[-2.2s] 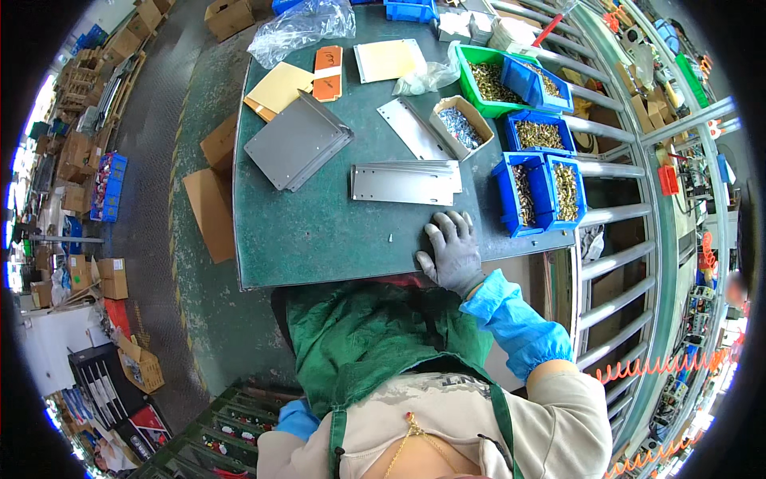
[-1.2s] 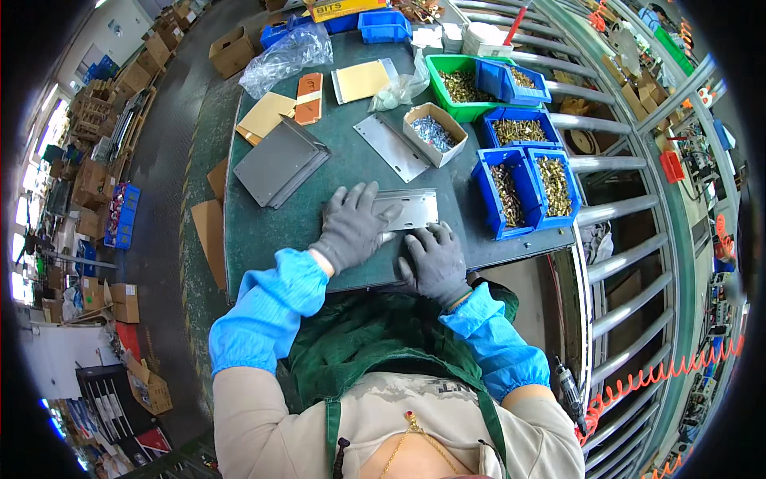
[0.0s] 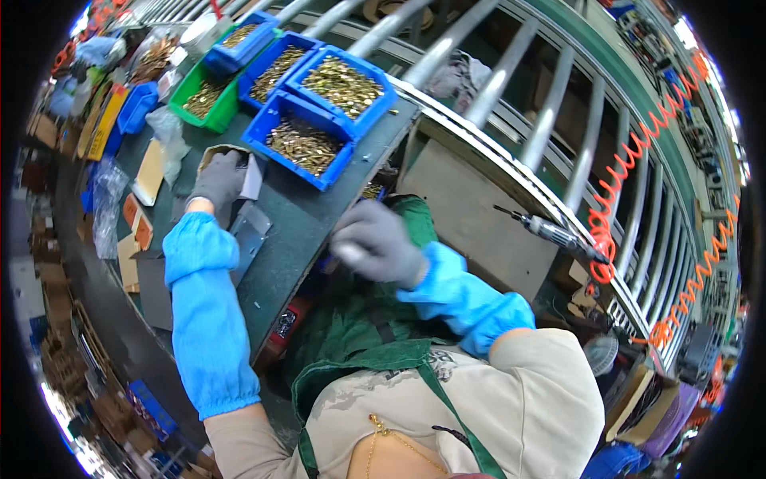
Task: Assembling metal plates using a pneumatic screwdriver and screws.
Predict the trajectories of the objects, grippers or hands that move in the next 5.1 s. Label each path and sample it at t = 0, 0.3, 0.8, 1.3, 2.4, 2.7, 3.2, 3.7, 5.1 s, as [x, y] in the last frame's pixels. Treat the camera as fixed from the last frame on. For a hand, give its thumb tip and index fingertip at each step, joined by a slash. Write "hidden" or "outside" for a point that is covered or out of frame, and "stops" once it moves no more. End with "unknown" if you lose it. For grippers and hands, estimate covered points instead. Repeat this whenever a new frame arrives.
pneumatic screwdriver with orange coiled hose: [554, 232] [556, 239] [602, 239] [575, 215] [526, 258] [496, 292] [485, 323] [479, 339] [237, 226]
left hand: [246, 164]/[240, 156] [239, 147]/[235, 143] [230, 155]/[212, 158] [180, 178]/[183, 174] [162, 403]/[156, 387] [177, 431]/[167, 412] [195, 453]/[193, 440] [241, 419]/[251, 405] [244, 290]/[260, 279]
right hand: [343, 252]/[343, 245] [560, 244]/[557, 237] [611, 224]/[605, 218] [613, 222]/[611, 183] [535, 268]/[511, 229] [505, 302]/[472, 260] [494, 331]/[457, 301] [488, 348]/[448, 309] [221, 227]/[197, 181]

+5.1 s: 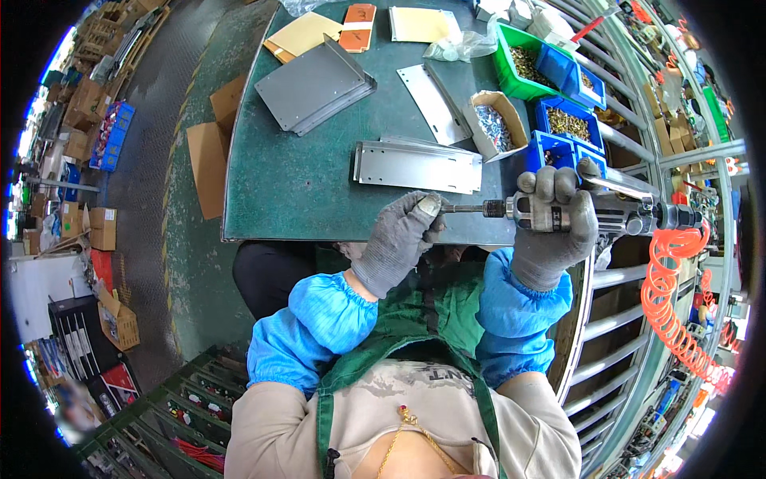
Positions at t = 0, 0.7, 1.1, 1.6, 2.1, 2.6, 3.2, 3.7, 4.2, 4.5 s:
pneumatic screwdriver with orange coiled hose: [589, 214] [561, 147] [549, 127] [548, 120] [593, 151] [589, 157] [587, 161] [587, 169] [583, 171] [578, 172]
left hand: [437, 200]/[447, 208] [456, 177]/[455, 166] [458, 182]/[450, 171] [455, 178]/[453, 166] [429, 155]/[432, 151] [434, 158]/[445, 158] [439, 163]/[450, 168] [438, 163]/[447, 161] stops
right hand: [587, 202]/[589, 154] [517, 134]/[529, 109] [492, 130]/[503, 105] [490, 128]/[499, 101] [547, 127]/[563, 95] [565, 134]/[572, 102] [568, 141]/[568, 111] [577, 150]/[572, 123] [571, 153]/[567, 130] [562, 156]/[563, 126]

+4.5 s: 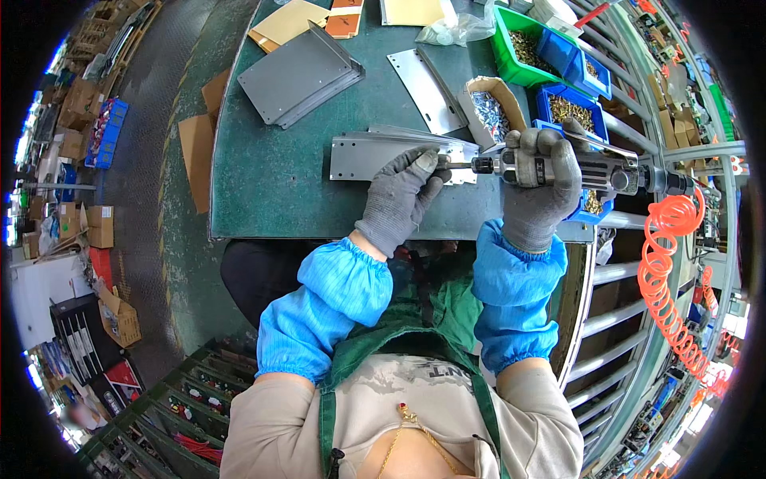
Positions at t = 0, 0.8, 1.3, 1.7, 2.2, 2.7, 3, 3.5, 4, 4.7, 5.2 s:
pneumatic screwdriver with orange coiled hose: [583, 170] [585, 167] [580, 163] [567, 157] [556, 170] [550, 155] [542, 156] [588, 162] [594, 172] [583, 163] [530, 136]
left hand: [428, 158]/[435, 153] [431, 153]/[437, 165] [438, 150]/[447, 157] [449, 157]/[443, 150] [436, 161]/[442, 153] [436, 159]/[440, 152] [436, 162]/[442, 151] [439, 161]/[444, 149] [431, 156]/[445, 147] [422, 159]/[437, 155] [377, 153]/[394, 158]
right hand: [567, 152]/[567, 118] [568, 147]/[560, 119] [572, 146]/[563, 120] [528, 137]/[541, 116] [484, 165]/[498, 128] [471, 164]/[479, 128] [468, 171]/[473, 133] [544, 144]/[561, 98] [579, 156]/[583, 108] [573, 142]/[570, 112] [494, 111]/[487, 75]

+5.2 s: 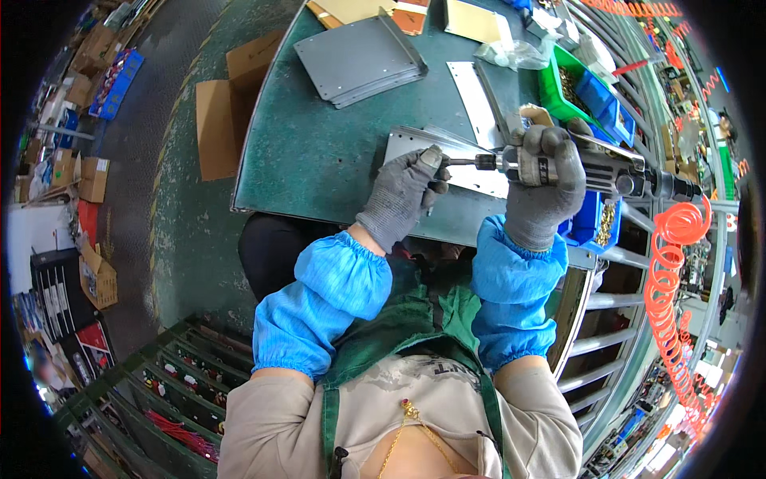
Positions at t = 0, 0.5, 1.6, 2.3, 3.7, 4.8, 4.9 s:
pneumatic screwdriver with orange coiled hose: [589, 174] [501, 100] [518, 92] [574, 141] [570, 147] [523, 174] [514, 179]
narrow silver metal plate with holes: [452, 169] [452, 169] [452, 169] [449, 171] [476, 216] [459, 203] [459, 203]
left hand: [436, 153]/[447, 161] [405, 148]/[388, 134] [376, 138]/[382, 134] [385, 173]/[396, 169] [441, 216]/[443, 189] [382, 189]/[394, 188] [377, 189]/[390, 186]
right hand: [569, 147]/[562, 113] [436, 92]/[456, 61] [453, 86]/[461, 36] [557, 121]/[554, 78] [565, 125]/[556, 109] [471, 154]/[489, 116] [453, 160]/[476, 119]

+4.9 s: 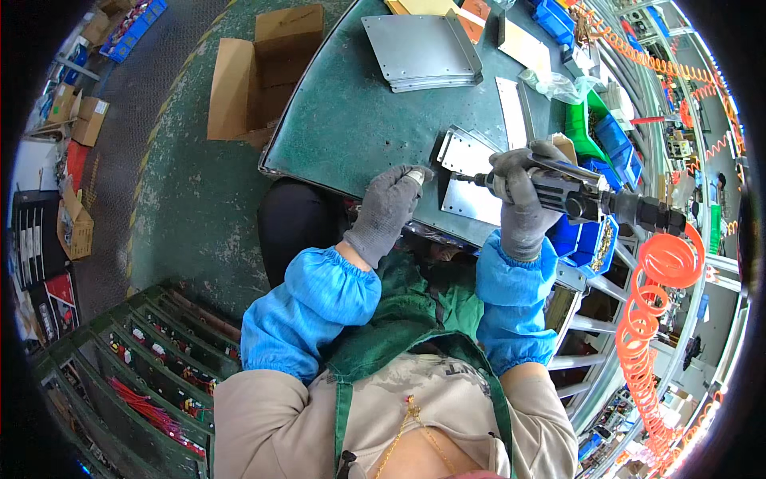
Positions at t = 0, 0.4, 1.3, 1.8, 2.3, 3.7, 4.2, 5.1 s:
pneumatic screwdriver with orange coiled hose: [563, 195] [553, 204] [587, 161] [545, 183] [545, 190] [602, 260] [598, 240] [604, 269]
narrow silver metal plate with holes: [480, 204] [480, 204] [480, 204] [480, 204] [473, 210] [458, 198] [465, 191] [465, 190]
left hand: [418, 178]/[430, 179] [415, 161]/[429, 160] [597, 188]/[575, 138] [462, 134]/[467, 128] [447, 212]/[433, 197] [416, 159]/[425, 154] [414, 157]/[424, 149] [413, 154]/[423, 145]
right hand: [515, 167]/[540, 137] [494, 184]/[520, 149] [547, 189]/[559, 172] [480, 192]/[489, 143] [485, 174]/[495, 159] [578, 233]/[600, 212] [557, 212]/[580, 196] [573, 239]/[595, 216]

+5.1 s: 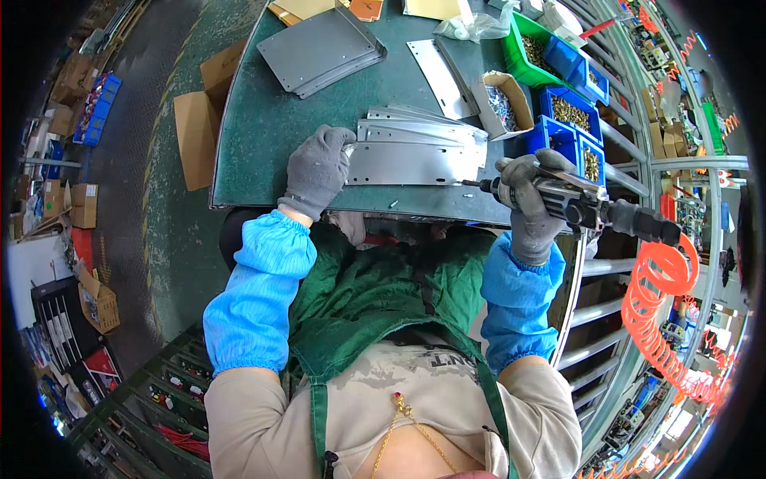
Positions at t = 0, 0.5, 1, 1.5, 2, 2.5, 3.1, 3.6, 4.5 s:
pneumatic screwdriver with orange coiled hose: [572, 205] [559, 212] [551, 218] [541, 223] [562, 218] [562, 207] [580, 218] stops
stack of narrow silver metal plates: [424, 129] [424, 129] [424, 129] [424, 129] [424, 129] [424, 129] [424, 129] [426, 124] [415, 110]
narrow silver metal plate with holes: [410, 165] [411, 165] [410, 165] [411, 166] [412, 165] [414, 164] [415, 159] [428, 161] [389, 154]
left hand: [342, 149]/[348, 138] [345, 150]/[351, 137] [346, 148]/[350, 137] [352, 149]/[354, 139] [353, 149]/[357, 139] [352, 149]/[359, 137] [353, 151]/[363, 141] [392, 144]/[386, 140] [339, 135]/[343, 131]
right hand: [520, 180]/[540, 145] [504, 188]/[534, 158] [489, 187]/[515, 168] [487, 207]/[501, 181] [508, 194]/[534, 155] [511, 190]/[540, 156] [544, 190]/[565, 168] [538, 193]/[562, 172] [533, 196]/[558, 173]

